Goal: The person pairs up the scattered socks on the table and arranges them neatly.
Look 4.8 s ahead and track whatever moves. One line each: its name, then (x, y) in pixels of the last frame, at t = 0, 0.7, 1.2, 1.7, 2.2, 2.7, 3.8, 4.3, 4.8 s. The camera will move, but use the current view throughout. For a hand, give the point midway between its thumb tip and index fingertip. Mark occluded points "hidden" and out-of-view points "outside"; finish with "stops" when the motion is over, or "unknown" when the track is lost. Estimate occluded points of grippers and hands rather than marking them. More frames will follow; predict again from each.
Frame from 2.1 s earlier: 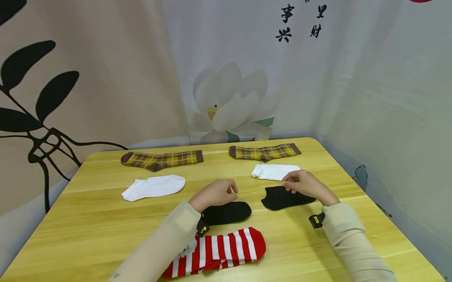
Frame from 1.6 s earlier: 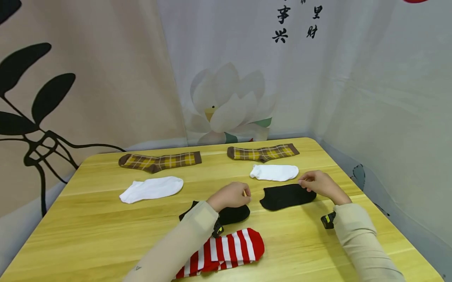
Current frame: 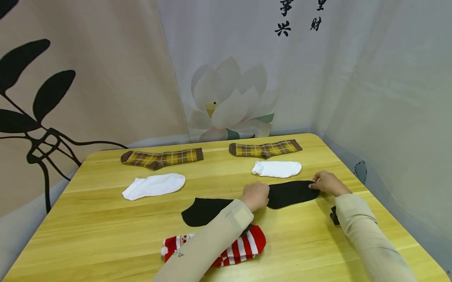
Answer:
black ankle sock: (292, 193) (293, 194) (294, 195) (293, 192) (286, 189) (272, 189) (241, 192) (226, 198) (217, 205)
left hand: (262, 200) (262, 201) (263, 199) (260, 194) (252, 191) (237, 191) (209, 193) (193, 198) (184, 207)
right hand: (307, 186) (309, 188) (310, 187) (307, 184) (303, 182) (292, 182) (266, 188) (252, 193) (243, 200)

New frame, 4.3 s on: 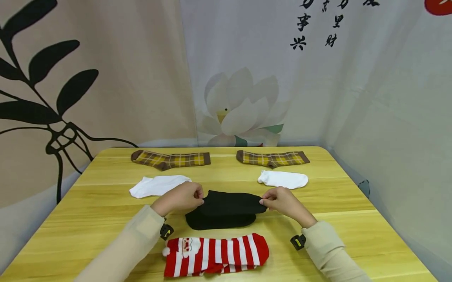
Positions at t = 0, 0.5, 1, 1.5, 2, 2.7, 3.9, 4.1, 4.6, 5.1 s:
black ankle sock: (231, 204) (222, 210) (218, 213) (220, 215) (217, 214) (203, 216) stops
left hand: (199, 201) (189, 209) (188, 214) (188, 214) (188, 214) (167, 194) (132, 178) (130, 180) (128, 184) (130, 187)
right hand: (256, 201) (247, 207) (244, 212) (244, 214) (243, 212) (229, 191) (206, 175) (198, 177) (189, 177) (184, 182)

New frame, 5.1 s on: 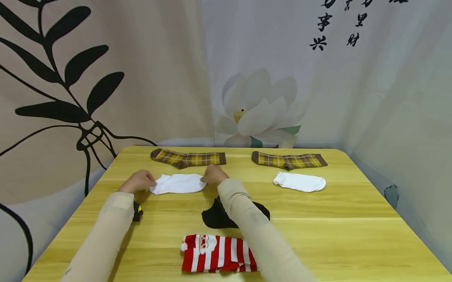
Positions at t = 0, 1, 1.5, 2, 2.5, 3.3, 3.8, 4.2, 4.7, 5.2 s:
white ankle sock: (179, 183) (178, 184) (178, 184) (177, 182) (183, 178) (205, 174) (224, 173) (232, 175) (236, 182) (237, 182)
left hand: (150, 184) (149, 186) (149, 186) (148, 185) (157, 181) (180, 174) (198, 174) (206, 178) (210, 181) (212, 185)
right hand: (201, 180) (200, 182) (199, 181) (200, 177) (208, 174) (230, 172) (248, 173) (256, 176) (260, 181) (260, 185)

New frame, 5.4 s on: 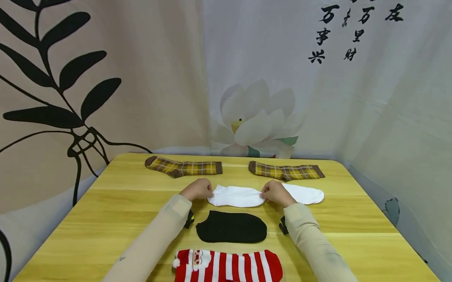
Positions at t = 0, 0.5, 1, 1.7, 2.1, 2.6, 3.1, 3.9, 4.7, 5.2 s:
white ankle sock: (236, 197) (237, 195) (241, 198) (251, 202) stops
left hand: (207, 195) (209, 196) (209, 195) (208, 195) (221, 181) (247, 181) (264, 181) (274, 188) stops
right hand: (256, 196) (256, 196) (256, 196) (259, 193) (267, 193) (295, 188) (311, 186) (314, 191) (315, 195) (316, 195)

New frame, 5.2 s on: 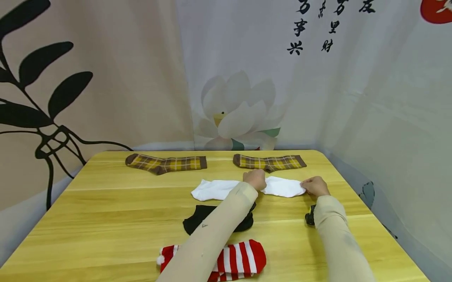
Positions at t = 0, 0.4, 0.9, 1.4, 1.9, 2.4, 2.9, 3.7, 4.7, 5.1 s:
white ankle sock: (283, 186) (285, 185) (281, 181) (269, 176) (253, 175) (232, 179) (221, 184) (219, 189) (217, 193) (217, 193)
left hand: (258, 182) (258, 180) (252, 174) (240, 169) (224, 169) (207, 177) (196, 182) (194, 186) (190, 192) (190, 192)
right hand: (298, 185) (302, 184) (298, 177) (288, 173) (274, 172) (257, 175) (244, 179) (237, 185) (238, 190) (238, 190)

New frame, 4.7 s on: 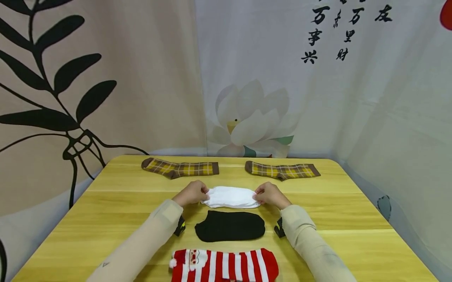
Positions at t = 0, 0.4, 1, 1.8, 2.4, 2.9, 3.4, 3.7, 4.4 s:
white ankle sock: (231, 197) (231, 197) (229, 196) (216, 194) stops
left hand: (202, 196) (203, 196) (201, 194) (167, 168) (149, 165) (148, 164) (152, 160) (154, 162) (148, 170)
right hand: (250, 196) (250, 197) (248, 193) (231, 168) (219, 165) (215, 165) (208, 164) (207, 167) (210, 168)

